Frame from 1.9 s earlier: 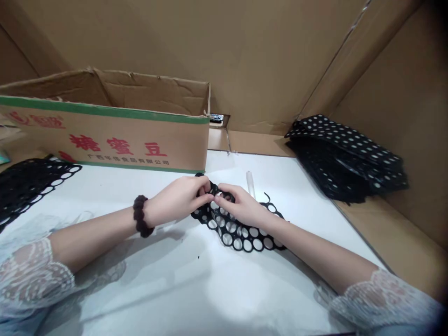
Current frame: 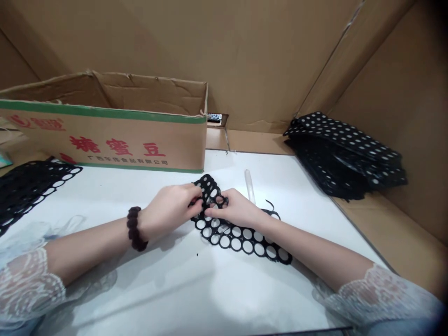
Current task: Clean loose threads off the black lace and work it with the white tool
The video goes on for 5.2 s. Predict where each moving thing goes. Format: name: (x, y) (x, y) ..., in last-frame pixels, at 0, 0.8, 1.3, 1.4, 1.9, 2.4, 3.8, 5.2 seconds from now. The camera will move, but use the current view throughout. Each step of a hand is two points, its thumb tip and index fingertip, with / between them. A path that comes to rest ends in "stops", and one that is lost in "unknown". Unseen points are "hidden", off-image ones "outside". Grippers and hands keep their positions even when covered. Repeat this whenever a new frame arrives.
left hand: (200, 200)/(196, 204) (191, 185)/(189, 189) (141, 85)/(136, 80) (173, 127)/(165, 120) (201, 186)/(195, 192) (164, 121)/(162, 112) (214, 206)/(204, 208) (202, 187)/(198, 194)
right hand: (209, 212)/(218, 213) (211, 206)/(212, 210) (212, 203)/(211, 202) (214, 199)/(215, 201) (214, 206)/(217, 206) (216, 191)/(217, 192) (212, 201)/(214, 207) (213, 202)/(221, 204)

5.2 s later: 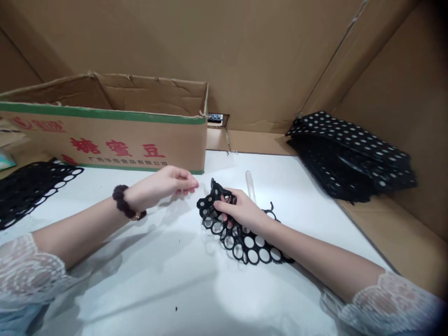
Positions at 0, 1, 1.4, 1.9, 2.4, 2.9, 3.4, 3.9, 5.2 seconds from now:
left hand: (202, 188)/(198, 195) (180, 158)/(183, 159) (148, 123)/(146, 120) (210, 206)/(210, 205) (208, 206)/(207, 197) (158, 138)/(163, 137) (205, 187)/(194, 184) (202, 194)/(203, 198) (215, 204)/(209, 206)
right hand: (213, 203)/(221, 205) (218, 209)/(220, 202) (217, 205)/(218, 195) (215, 199)/(217, 192) (215, 199)/(219, 191) (214, 203)/(221, 195) (218, 202)/(218, 195) (218, 207)/(216, 198) (217, 206)/(217, 200)

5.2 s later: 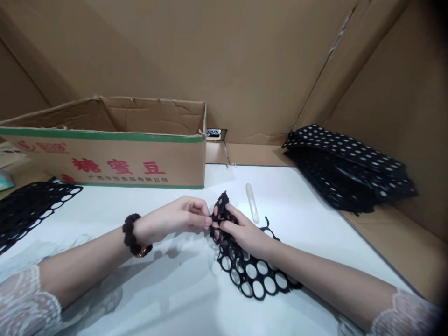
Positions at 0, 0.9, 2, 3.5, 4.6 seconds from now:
left hand: (216, 222)/(210, 225) (221, 222)/(210, 229) (218, 224)/(212, 226) (192, 185)/(201, 171) unknown
right hand: (219, 224)/(218, 218) (223, 219)/(222, 209) (215, 225)/(224, 231) (219, 213)/(226, 220) (215, 217)/(221, 221)

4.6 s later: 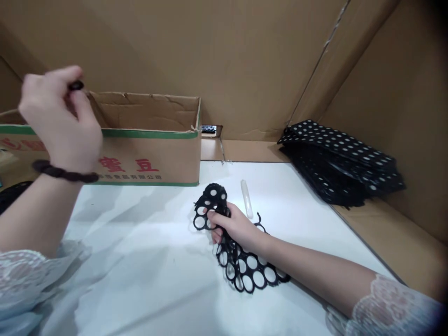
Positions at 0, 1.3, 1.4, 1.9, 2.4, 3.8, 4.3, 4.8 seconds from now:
black lace sheet with open holes: (235, 252) (234, 252) (233, 251) (236, 256) (235, 253) (237, 255) (237, 255) (199, 232)
right hand: (208, 213)/(214, 218) (209, 208)/(212, 215) (209, 208)/(212, 214) (213, 206)/(209, 208) (215, 203)/(211, 211) (217, 204)/(216, 208) (215, 206)/(210, 206) (211, 240)/(209, 228)

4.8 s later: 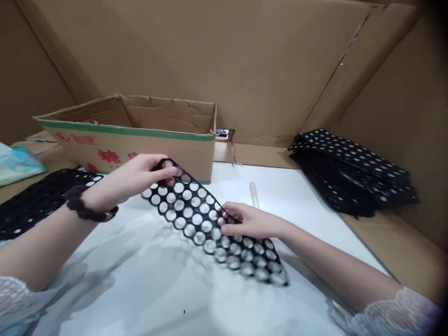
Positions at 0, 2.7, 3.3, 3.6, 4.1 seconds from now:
black lace sheet with open holes: (210, 224) (93, 180) stops
black dotted lace sheet: hidden (342, 150) (340, 148) (338, 148) (263, 145)
left hand: (177, 170)/(171, 178) (184, 196)/(183, 196) (185, 197)/(180, 199) (185, 196)/(181, 198) (181, 196)/(189, 172)
right hand: (223, 230)/(220, 221) (372, 159)/(408, 160) (387, 156)/(399, 155) (397, 144)/(404, 134) (370, 1)/outside

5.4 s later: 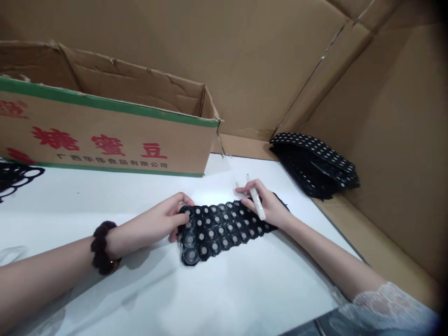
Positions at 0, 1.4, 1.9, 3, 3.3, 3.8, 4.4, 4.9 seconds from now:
black dotted lace sheet: (230, 227) (240, 242) (245, 233) (244, 236) (246, 234) (244, 238) (246, 235) (246, 231)
white flat tool: (256, 202) (231, 212) (226, 225) (228, 221) (228, 226) (239, 214) (236, 223) (230, 231)
left hand: (191, 215)/(195, 211) (195, 213)/(198, 219) (195, 216)/(195, 220) (195, 227)/(191, 231) (191, 226)/(193, 227) (195, 217)/(193, 218) (194, 229)/(190, 241) (193, 231)/(185, 241)
right hand: (246, 198)/(250, 190) (220, 211)/(223, 213) (213, 220)/(212, 217) (212, 224)/(213, 221) (212, 227)/(211, 223) (220, 217)/(223, 214) (218, 227)/(222, 223) (211, 233)/(211, 228)

